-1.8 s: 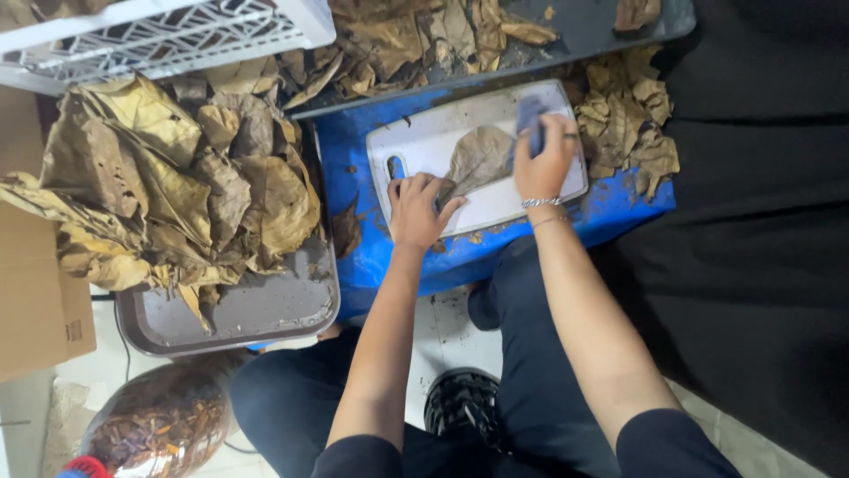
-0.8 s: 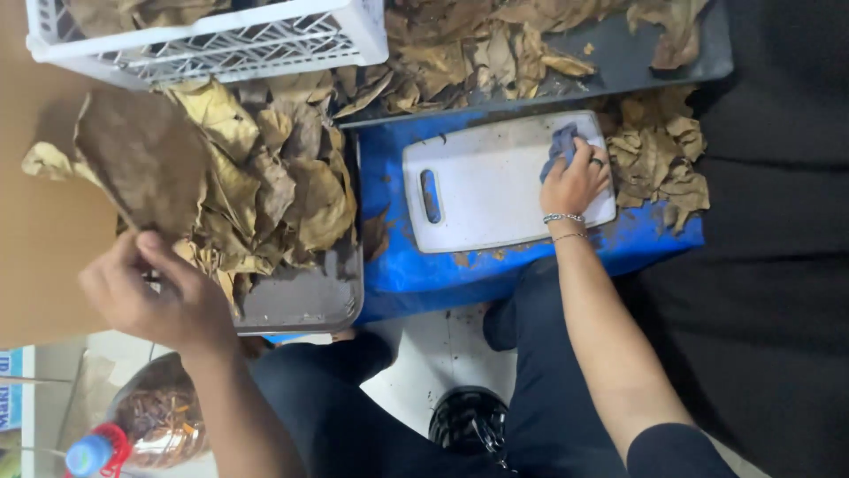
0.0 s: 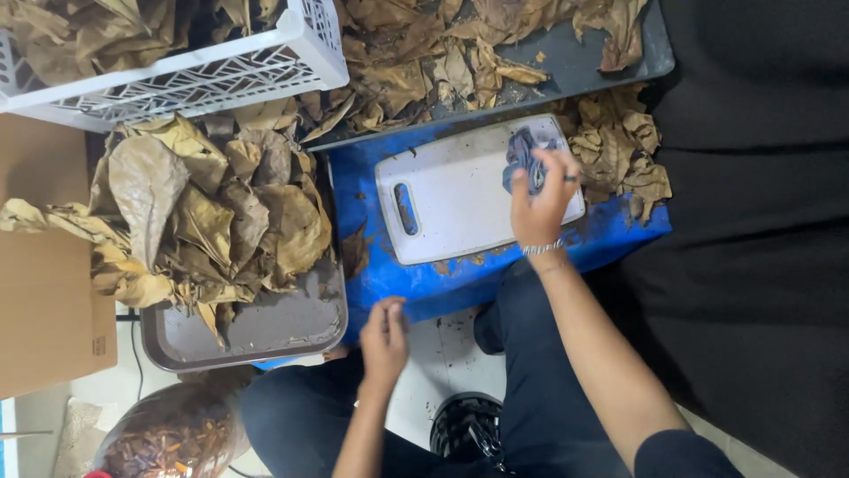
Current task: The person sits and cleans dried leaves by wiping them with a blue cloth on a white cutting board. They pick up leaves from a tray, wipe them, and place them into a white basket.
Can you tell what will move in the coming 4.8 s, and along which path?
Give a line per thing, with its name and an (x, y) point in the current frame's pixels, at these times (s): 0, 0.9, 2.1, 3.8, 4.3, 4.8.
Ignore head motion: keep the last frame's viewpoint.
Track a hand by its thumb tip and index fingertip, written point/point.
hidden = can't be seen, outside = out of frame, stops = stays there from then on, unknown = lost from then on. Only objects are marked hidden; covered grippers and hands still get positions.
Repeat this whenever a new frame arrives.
left hand: (396, 307)/(404, 303) (434, 223)/(433, 212) (430, 225)/(425, 220) stops
right hand: (519, 168)/(531, 153) (541, 160)/(558, 140) (533, 12)/(532, 5) (490, 30)/(501, 3) unknown

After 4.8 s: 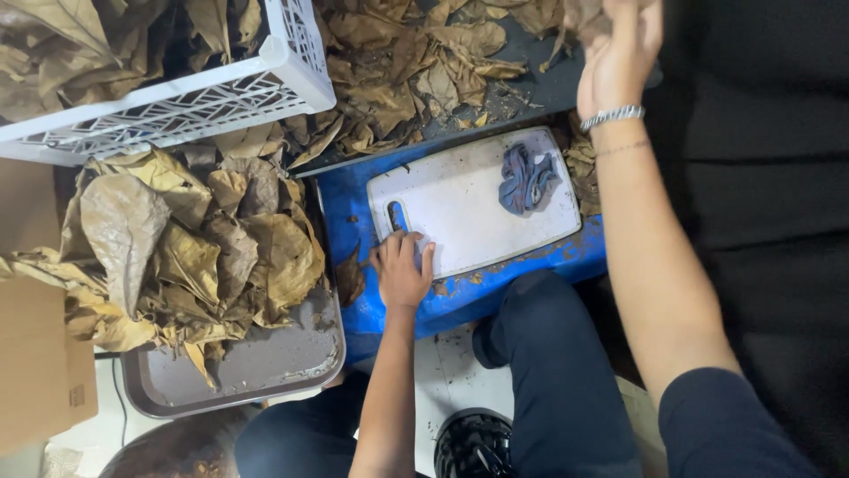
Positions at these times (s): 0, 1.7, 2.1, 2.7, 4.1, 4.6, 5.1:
blue cloth: (527, 179) (527, 179) (527, 179) (527, 179) (527, 179) (520, 171) (466, 198)
small torn dried leaf: hidden hidden hidden (499, 242) (471, 221) (467, 217) (458, 228)
left hand: (431, 245)/(421, 239) (433, 241)/(418, 234) (432, 240)/(419, 235) (436, 245)/(418, 239) (452, 234)/(444, 246) (447, 232)/(441, 237) (446, 230)/(440, 232)

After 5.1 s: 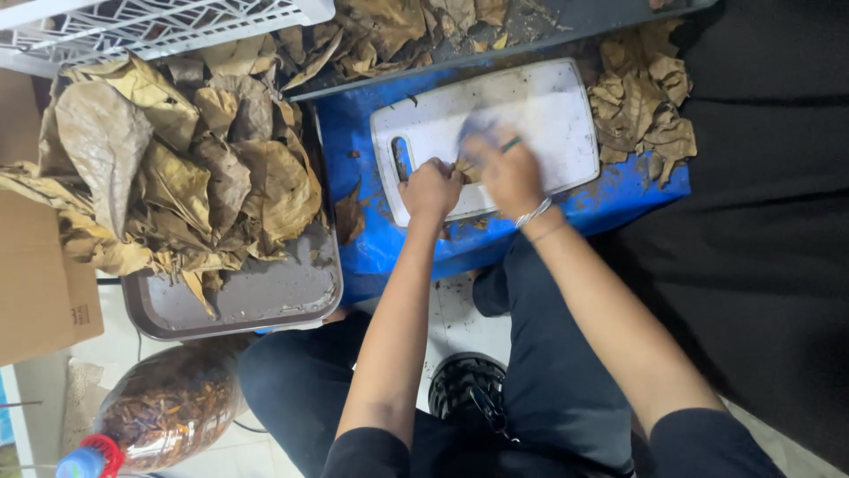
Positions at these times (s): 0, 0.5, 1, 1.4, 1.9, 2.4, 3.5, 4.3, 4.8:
blue cloth: (478, 137) (468, 157) (491, 137) (484, 133) (462, 147) (464, 146) (484, 149) (543, 132) (547, 134)
small torn dried leaf: (467, 170) (468, 165) (469, 160) (469, 160) hidden hidden (467, 162) (474, 152) (488, 137)
left hand: (454, 172)/(448, 174) (455, 173)/(450, 174) (456, 171)/(450, 174) (457, 166)/(451, 171) (458, 170)/(451, 172) (458, 170)/(452, 174) (458, 175)/(451, 175) (455, 173)/(448, 175) (474, 164)/(482, 161)
right hand: (491, 155)/(472, 134) (474, 178)/(471, 154) (491, 160)/(481, 140) (485, 158)/(476, 133) (478, 163)/(463, 138) (456, 164)/(462, 153) (477, 146)/(481, 143) (533, 122)/(535, 118) (548, 117)/(548, 115)

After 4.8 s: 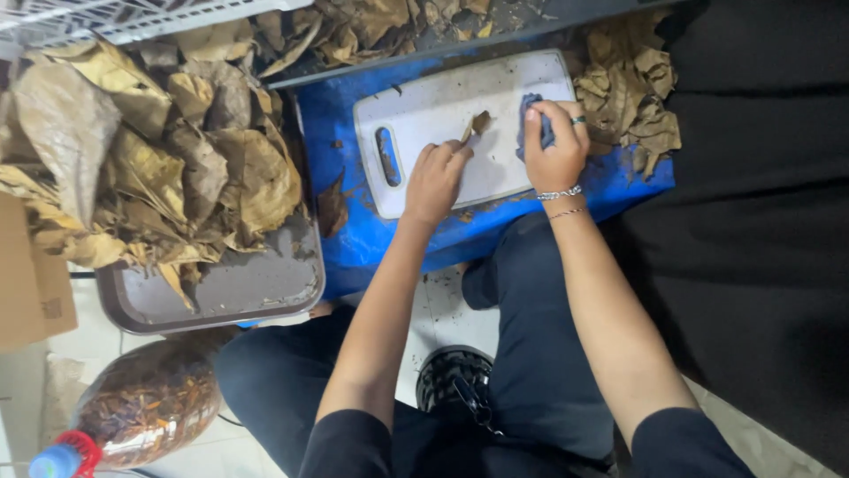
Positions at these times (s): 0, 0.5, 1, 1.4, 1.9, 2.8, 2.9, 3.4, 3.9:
blue cloth: (535, 125) (518, 130) (499, 131) (503, 126) (473, 153) (520, 135) (516, 136) (496, 140) (531, 104)
small torn dried leaf: (475, 127) (476, 138) (481, 161) (481, 154) (461, 163) (424, 148) (371, 144) (2, 157) (69, 193)
left hand: (460, 155)/(469, 152) (474, 159)/(481, 164) (472, 174)/(469, 169) (469, 175)/(459, 179) (468, 176)/(460, 179) (409, 168)/(395, 163) (365, 170)/(342, 159) (38, 180)/outside (349, 187)/(332, 196)
right hand: (534, 107)/(534, 105) (515, 113)/(514, 113) (487, 133)/(488, 126) (494, 132)/(497, 130) (470, 155)/(473, 153) (514, 129)/(518, 124) (510, 130)/(514, 124) (490, 138)/(490, 129) (513, 120)/(536, 80)

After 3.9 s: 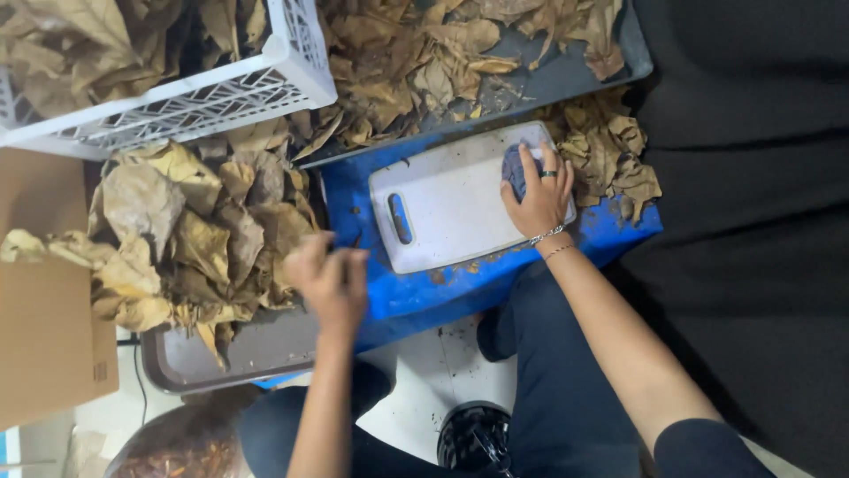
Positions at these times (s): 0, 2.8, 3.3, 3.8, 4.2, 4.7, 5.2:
blue cloth: (519, 169) (517, 175) (517, 175) (517, 175) (516, 173) (454, 215) (473, 197)
small narrow brown leaf: hidden hidden (470, 181) (454, 231) (458, 224) (448, 228) (461, 220)
left hand: (366, 249)/(351, 258) (433, 235)/(414, 230) (432, 230)/(414, 226) (437, 232)/(433, 216) (439, 235)/(424, 232) (433, 226)/(430, 236) (436, 228)/(434, 232)

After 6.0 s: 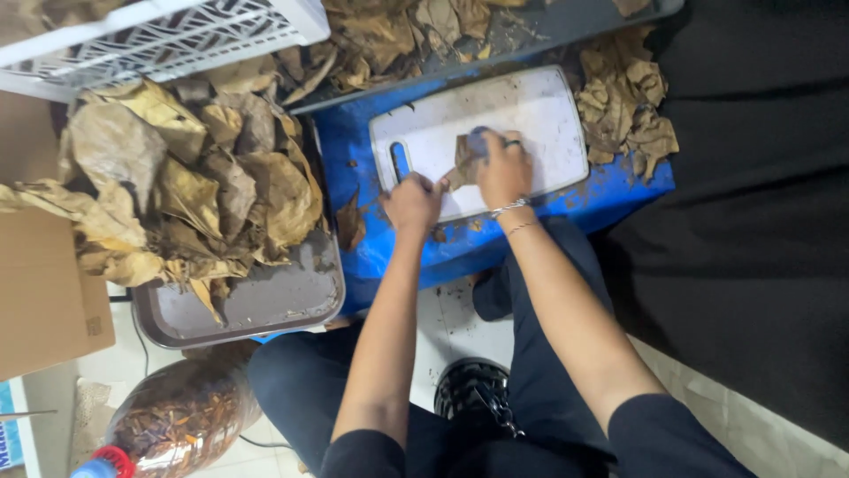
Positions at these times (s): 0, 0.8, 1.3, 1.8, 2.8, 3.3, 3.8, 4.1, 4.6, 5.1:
blue cloth: (480, 143) (465, 146) (490, 129) (512, 127) (513, 127) (491, 133) (471, 159) (480, 148) (476, 160) (517, 123)
small narrow brown leaf: (463, 163) (453, 169) (466, 159) (461, 138) (446, 140) (477, 160) (467, 178) (470, 169) (468, 181) (441, 144)
left hand: (442, 180)/(430, 188) (447, 179)/(428, 185) (446, 177)/(428, 186) (443, 163)/(436, 164) (463, 189)/(453, 161) (464, 187)/(472, 180) (468, 188)/(462, 185) (467, 186)/(464, 180) (472, 189)/(460, 181) (444, 181)/(432, 186)
right hand: (478, 160)/(476, 135) (464, 169)/(453, 150) (488, 146)/(486, 125) (514, 132)/(514, 111) (516, 129)/(516, 105) (497, 150)/(492, 125) (486, 164)/(478, 144) (487, 160)/(484, 138) (484, 164)/(477, 146) (523, 131)/(530, 107)

